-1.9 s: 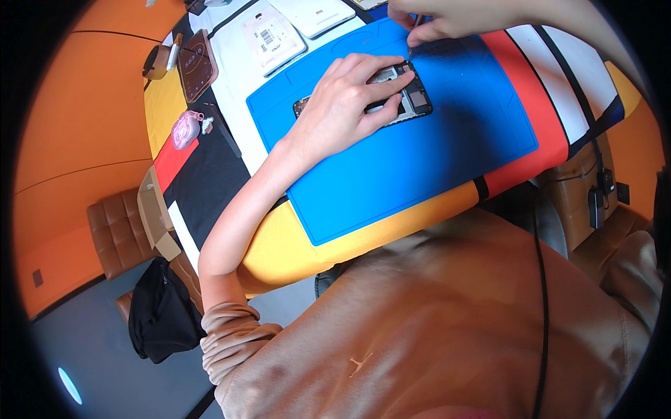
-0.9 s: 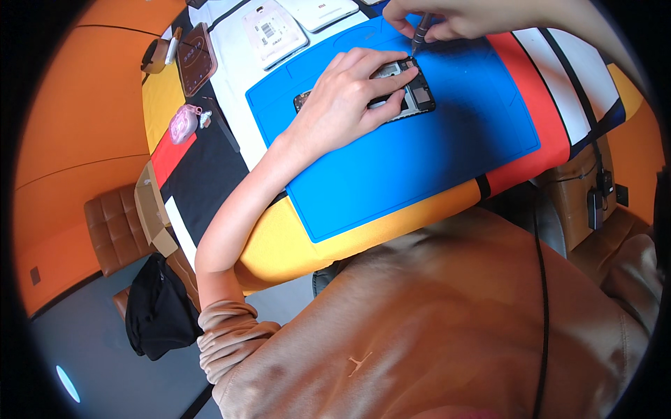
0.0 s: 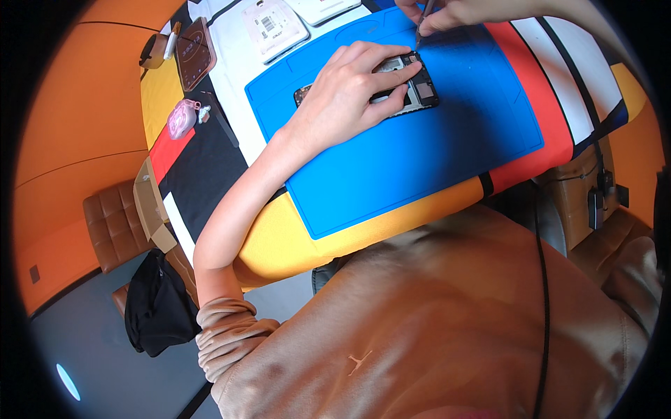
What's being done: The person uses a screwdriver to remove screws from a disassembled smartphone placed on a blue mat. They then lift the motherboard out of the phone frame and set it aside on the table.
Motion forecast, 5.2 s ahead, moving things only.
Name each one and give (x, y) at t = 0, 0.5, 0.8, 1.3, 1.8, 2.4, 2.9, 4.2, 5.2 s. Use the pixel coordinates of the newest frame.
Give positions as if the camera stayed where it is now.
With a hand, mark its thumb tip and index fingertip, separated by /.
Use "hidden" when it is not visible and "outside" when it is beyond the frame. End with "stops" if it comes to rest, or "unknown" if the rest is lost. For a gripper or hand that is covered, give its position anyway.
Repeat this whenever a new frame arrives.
metal precision screwdriver: (425, 15) (424, 13) (427, 11) (417, 29) (423, 30) (433, 27) (438, 25) outside (452, 4)
left hand: (400, 90)/(419, 68) (403, 80)/(415, 64) (409, 54)/(412, 47) (406, 58)/(402, 47) (408, 57)/(400, 48) (402, 57)/(400, 47) (402, 59)/(401, 50) (380, 26)/(388, 37) (407, 66)/(402, 60)
right hand: (428, 33)/(425, 22) (426, 33)/(434, 23) (423, 32)/(430, 20) (426, 28)/(431, 15) (432, 32)/(436, 18) (435, 35)/(439, 21) (436, 39)/(440, 24) outside outside

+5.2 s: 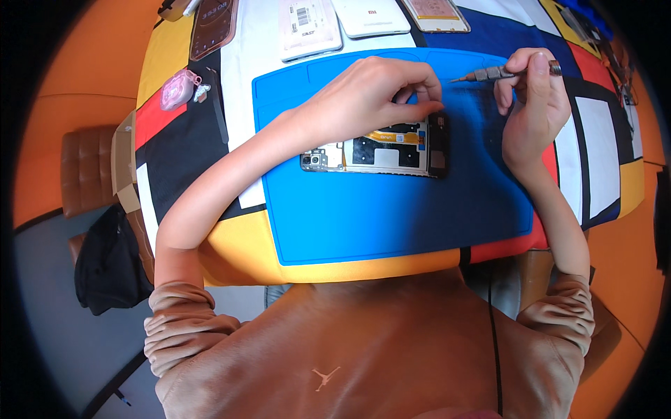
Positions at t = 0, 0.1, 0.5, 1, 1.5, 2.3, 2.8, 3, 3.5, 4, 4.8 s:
metal precision screwdriver: (505, 72) (505, 81) (489, 95) (487, 97) (488, 93) (488, 95) (489, 94) (497, 91) (493, 89) stops
left hand: (429, 113)/(427, 104) (428, 115)/(429, 105) (425, 120)/(427, 107) (427, 123)/(427, 107) (424, 119)/(425, 105) (423, 116)/(425, 104) (421, 117)/(430, 105) (424, 118)/(428, 108) (425, 124)/(429, 119) (424, 130)/(427, 124) (420, 134)/(426, 125)
right hand: (544, 61)/(511, 66) (538, 62)/(506, 72) (513, 82)/(483, 93) (516, 82)/(483, 90) (522, 80)/(490, 87) (523, 84)/(491, 89) (522, 80)/(493, 87) (530, 69)/(501, 78) (522, 66)/(493, 78) (521, 71)/(491, 81) (518, 72)/(489, 79)

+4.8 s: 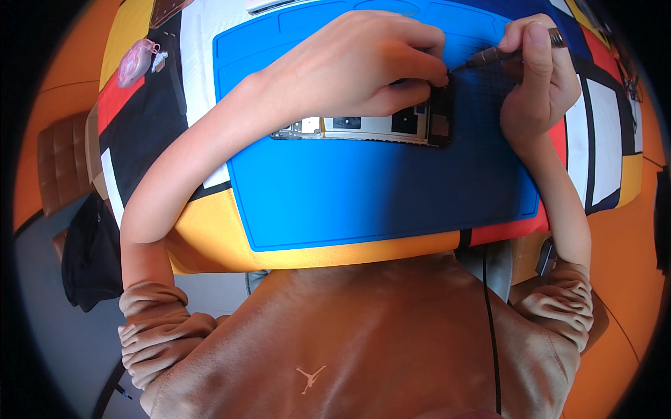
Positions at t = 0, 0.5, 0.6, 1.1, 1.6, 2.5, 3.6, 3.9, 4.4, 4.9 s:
metal precision screwdriver: (505, 52) (503, 52) (501, 50) (497, 37) (510, 42) (505, 46) (509, 45) (508, 49) (502, 44) (500, 24)
left hand: (417, 94)/(425, 85) (420, 98)/(430, 85) (420, 98)/(430, 86) (422, 90)/(435, 80) (420, 88)/(433, 82) (418, 89)/(436, 82) (424, 92)/(434, 84) (427, 90)/(435, 83) (419, 77)/(437, 72) (404, 82)/(431, 75)
right hand: (543, 37)/(505, 40) (534, 40)/(501, 42) (524, 43)/(494, 43) (487, 34)/(490, 8) (487, 30)/(521, 21) (492, 35)/(508, 18) (499, 36)/(523, 13) (491, 45)/(520, 13) (482, 19)/(510, 18) outside/(512, 0)

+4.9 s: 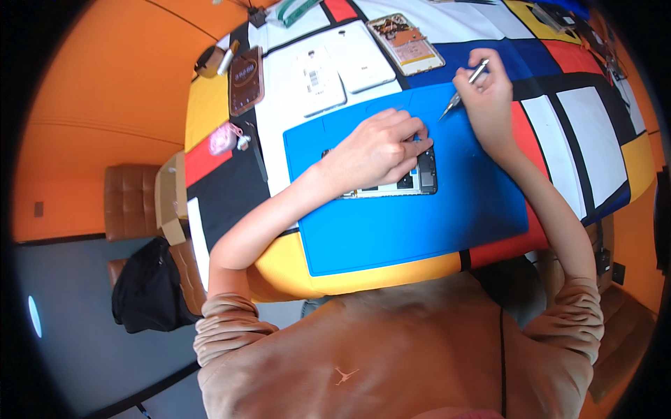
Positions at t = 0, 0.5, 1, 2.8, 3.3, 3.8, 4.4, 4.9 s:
metal precision screwdriver: (464, 88) (456, 85) (456, 85) (451, 91) (452, 87) (451, 90) (455, 88) (461, 96)
black opened phone with orange ribbon cable: (382, 178) (382, 178) (382, 178) (367, 81) (399, 36) (400, 30) stops
left hand: (408, 155)/(426, 145) (413, 46)/(395, 28) (388, 30)/(382, 32) (321, 59)/(322, 42) (389, 23)/(372, 13) (329, 80)/(302, 64) (323, 61)/(300, 57) (317, 35)/(305, 26)
right hand: (455, 68)/(466, 63) (448, 68)/(456, 64) (449, 66)/(453, 61) (444, 70)/(448, 67) stops

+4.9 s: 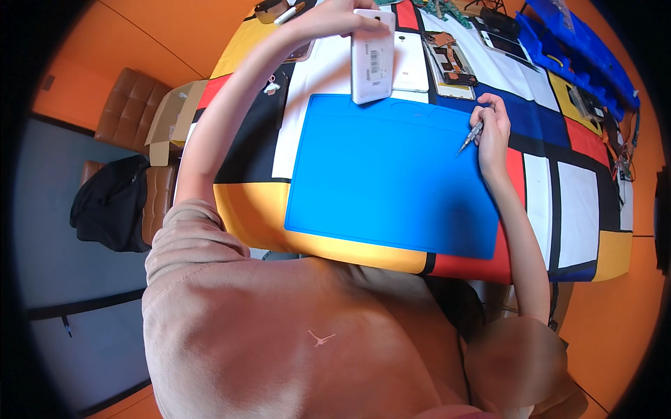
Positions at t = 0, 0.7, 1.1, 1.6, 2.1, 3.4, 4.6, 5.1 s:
metal precision screwdriver: (475, 130) (386, 111) (385, 114) hidden hidden hidden hidden (448, 112)
white phone back cover with gold insert: (372, 57) (327, 55) (327, 61) (362, 70) (384, 65) (389, 57) (360, 49) (370, 48)
phone body with black labelled battery: hidden (387, 58) (388, 64) (359, 61) (358, 57) (394, 157) stops
left hand: (382, 29)/(374, 17) (391, 108)/(389, 44) (379, 103)/(392, 42) (348, 66)/(373, 35) (354, 67)/(360, 53) (414, 61)/(396, 83) (369, 43)/(367, 37) (370, 38)/(368, 35)
right hand: (479, 106)/(476, 101) (380, 111)/(395, 56) (379, 109)/(390, 49) (409, 91)/(411, 83) (411, 84)/(413, 66) (420, 59)/(428, 70) (429, 80)/(424, 87) (434, 107)/(435, 105)

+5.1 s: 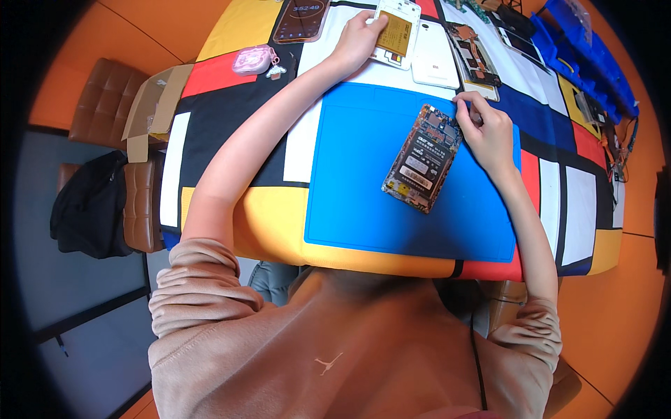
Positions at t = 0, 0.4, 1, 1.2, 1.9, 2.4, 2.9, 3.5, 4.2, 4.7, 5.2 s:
white phone back cover with gold insert: (394, 34) (400, 39) (396, 36) (396, 35) (392, 40) (401, 56) (391, 52) stops
white Xiaomi phone: (434, 54) (434, 54) (434, 54) (434, 54) (434, 54) (434, 54) (433, 54) (432, 56) (434, 55) (428, 58) (416, 53)
left hand: (386, 21)/(380, 17) (388, 22)/(375, 24) (397, 33)/(374, 26) (398, 33)/(378, 30) (383, 34)/(364, 24) (391, 48)/(375, 34) (406, 76)/(405, 46) (415, 63)/(414, 43) (419, 92)/(409, 41) (447, 39)/(416, 32) (443, 20)/(414, 26)
right hand: (457, 104)/(457, 102) (453, 107)/(453, 105) (451, 108)/(451, 105) (451, 108)/(451, 105) (450, 109)/(449, 106) (449, 110)/(448, 107) (460, 103)/(458, 82) (460, 104)/(452, 83) (458, 107)/(452, 93) (453, 106)/(447, 93) (448, 107)/(440, 92)

